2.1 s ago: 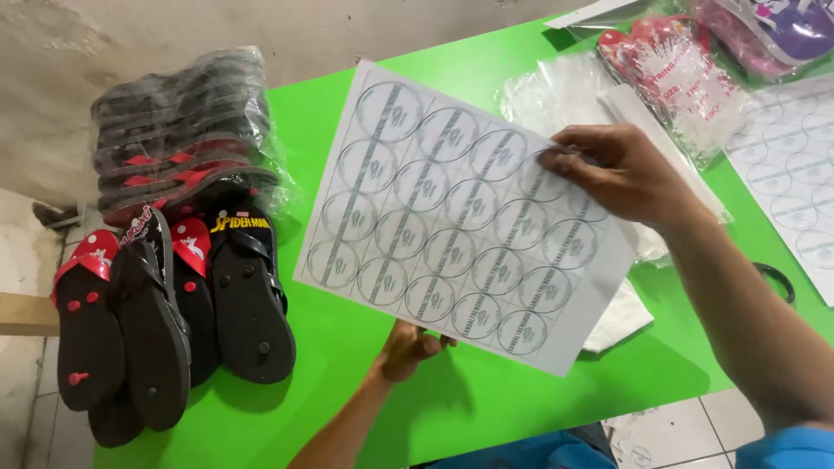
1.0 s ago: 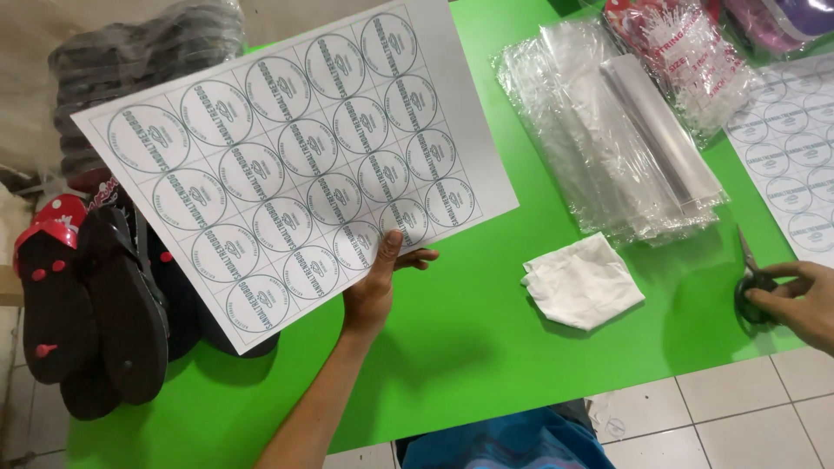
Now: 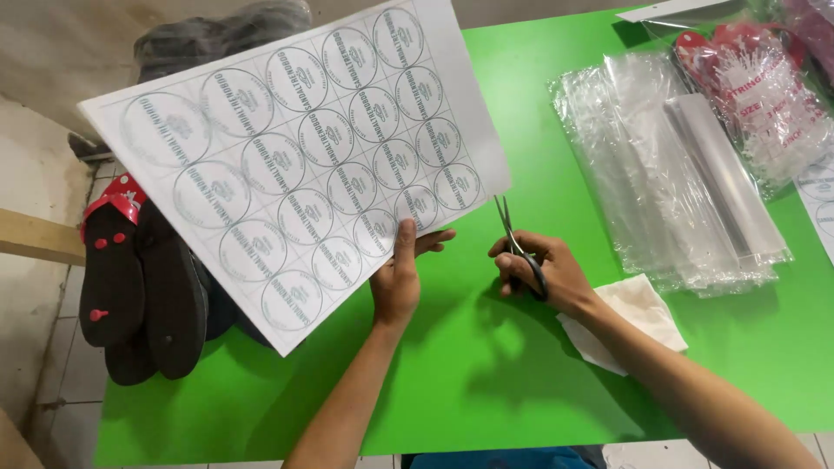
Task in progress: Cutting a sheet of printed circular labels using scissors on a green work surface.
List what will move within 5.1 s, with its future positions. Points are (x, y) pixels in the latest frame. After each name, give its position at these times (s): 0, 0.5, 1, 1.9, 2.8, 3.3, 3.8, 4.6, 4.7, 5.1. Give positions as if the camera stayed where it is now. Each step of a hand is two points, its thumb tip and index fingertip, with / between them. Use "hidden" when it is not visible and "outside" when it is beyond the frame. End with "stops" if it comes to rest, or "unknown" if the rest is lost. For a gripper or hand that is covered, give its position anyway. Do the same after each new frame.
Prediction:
white sheet of printed circular labels: (326, 169) (359, 168) (361, 169) (366, 168) (369, 168) (365, 167) (367, 165) (367, 167) (367, 166) (374, 173)
black-handled scissors: (516, 249) (533, 262) (530, 251) (531, 251) (532, 251) (526, 248) (528, 246) stops
left hand: (409, 223)/(429, 215) (432, 228)/(453, 221) (430, 228)/(455, 221) (435, 222)/(460, 213) (437, 226)/(463, 218) (434, 220)/(464, 217) (436, 221)/(463, 220) (436, 223)/(463, 218) stops
right hand: (497, 257)/(494, 254) (510, 282)/(508, 265) (504, 269)/(502, 253) (507, 268)/(504, 252) (506, 269)/(504, 252) (503, 265)/(502, 253) (503, 260)/(505, 253) stops

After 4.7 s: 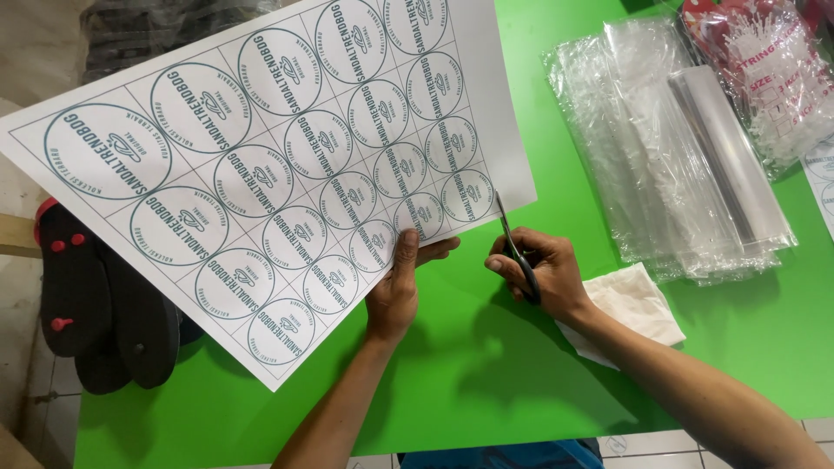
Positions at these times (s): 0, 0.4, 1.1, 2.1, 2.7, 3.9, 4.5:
white sheet of printed circular labels: (331, 172) (340, 178) (340, 177) (348, 180) (355, 180) (361, 180) (397, 187)
black-handled scissors: (513, 249) (517, 249) (519, 248) (520, 245) (524, 246) (527, 242) (554, 259)
left hand: (411, 231)/(441, 224) (417, 235)/(444, 225) (418, 236)/(446, 225) (425, 242)/(446, 228) (429, 246)/(446, 229) (432, 250)/(448, 231) (454, 252)/(473, 241)
right hand: (489, 260)/(495, 257) (491, 260)/(496, 256) (493, 258)/(499, 259) (493, 254)/(500, 255) (498, 252)/(503, 251) (502, 249)/(509, 251) (527, 269)/(529, 269)

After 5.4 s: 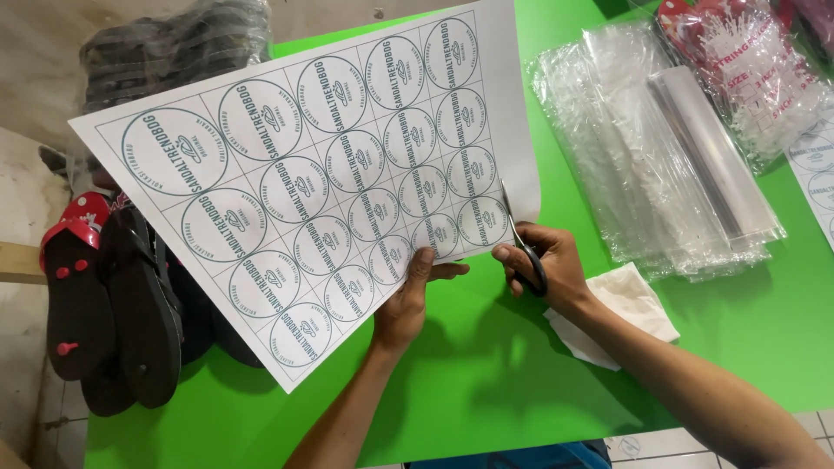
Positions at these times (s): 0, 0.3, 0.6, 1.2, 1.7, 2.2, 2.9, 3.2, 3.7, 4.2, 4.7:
white sheet of printed circular labels: (361, 189) (361, 192) (358, 192) (355, 189) (355, 187) (361, 191) (362, 190) (365, 193) (366, 192) (375, 199) (374, 200)
left hand: (430, 253)/(445, 238) (429, 253)/(446, 237) (428, 253)/(445, 237) (424, 250)/(443, 234) (423, 247)/(446, 236) (428, 250)/(449, 237) (428, 251)/(449, 236) (432, 256)/(451, 242) (429, 254)/(449, 239) (431, 259)/(456, 249) (431, 259)/(458, 254)
right hand: (496, 249)/(498, 247) (496, 250)/(499, 247) (493, 248)/(496, 247) (490, 238)/(492, 237) (490, 237)/(494, 238) (495, 235)/(497, 237) stops

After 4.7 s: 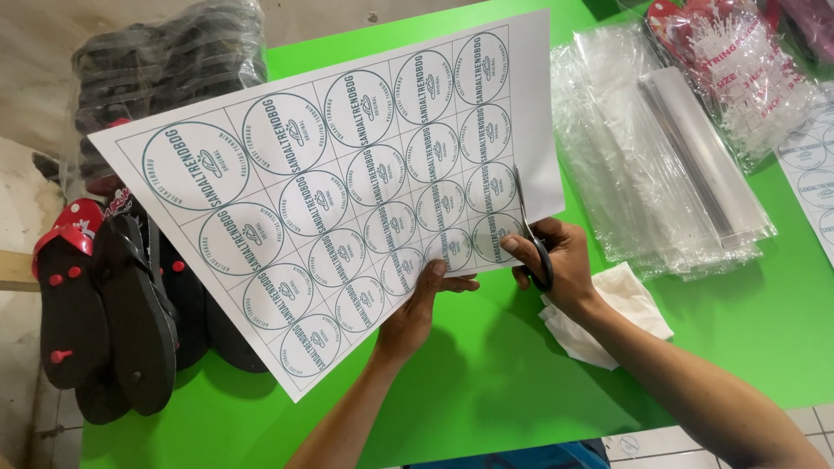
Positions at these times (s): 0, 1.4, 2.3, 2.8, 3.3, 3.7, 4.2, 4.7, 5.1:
black-handled scissors: (528, 231) (524, 228) (524, 226) (522, 225) (523, 220) (522, 220) (521, 213) (528, 220) (527, 218)
left hand: (437, 262)/(464, 258) (441, 263)/(466, 256) (440, 265)/(469, 283) (440, 260)/(469, 281) (440, 267)/(467, 286) (439, 263)/(468, 282) (440, 260)/(466, 280) (444, 264)/(470, 286) (445, 267)/(470, 288)
right hand: (502, 238)/(517, 244) (499, 237)/(521, 246) (495, 233)/(516, 245) (494, 232)/(516, 243) (489, 225)/(510, 239) (489, 223)/(512, 239) (486, 209)/(509, 230) (492, 215)/(514, 240) (494, 217)/(515, 240)

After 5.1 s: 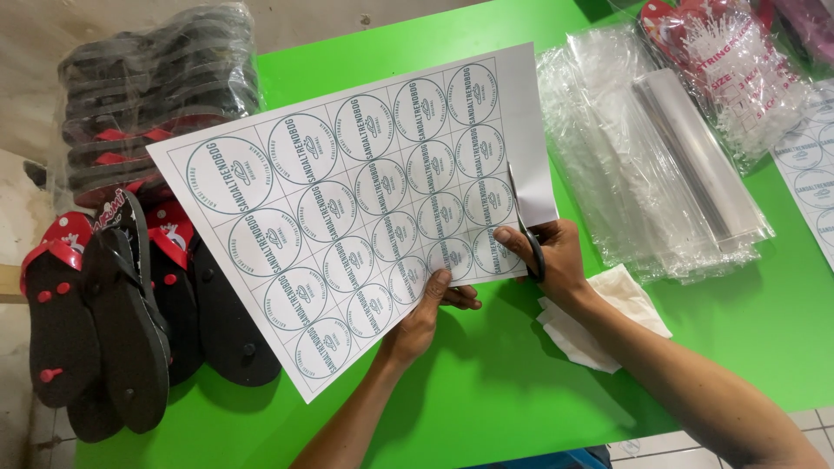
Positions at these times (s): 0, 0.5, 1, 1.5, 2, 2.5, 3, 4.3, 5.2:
white sheet of printed circular labels: (388, 212) (394, 217) (393, 216) (398, 219) (397, 219) (403, 221) (401, 221) (406, 220) (409, 221)
black-handled scissors: (523, 223) (528, 223) (527, 223) (530, 220) (530, 220) (534, 218) (532, 219) (538, 216) (541, 214)
left hand: (443, 274)/(469, 294) (449, 275)/(472, 296) (448, 273)/(474, 295) (451, 277)/(476, 297) (451, 275)/(477, 297) (458, 280)/(482, 301) (459, 282)/(479, 301) stops

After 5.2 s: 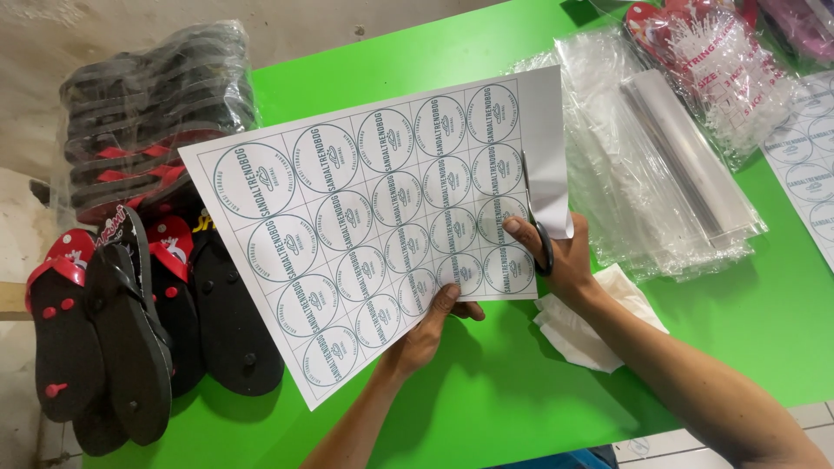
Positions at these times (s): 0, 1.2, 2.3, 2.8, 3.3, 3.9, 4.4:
white sheet of printed circular labels: (403, 224) (408, 226) (413, 230) (412, 231) (412, 244) stops
left hand: (459, 282)/(479, 306) (463, 282)/(484, 305) (460, 287)/(481, 309) (456, 290)/(482, 314) (459, 298)/(481, 323) stops
right hand: (498, 220)/(521, 245) (500, 214)/(520, 239) (489, 206)/(522, 238) (513, 218)/(530, 239) (512, 217)/(547, 245) (514, 217)/(532, 241) (513, 217)/(525, 237)

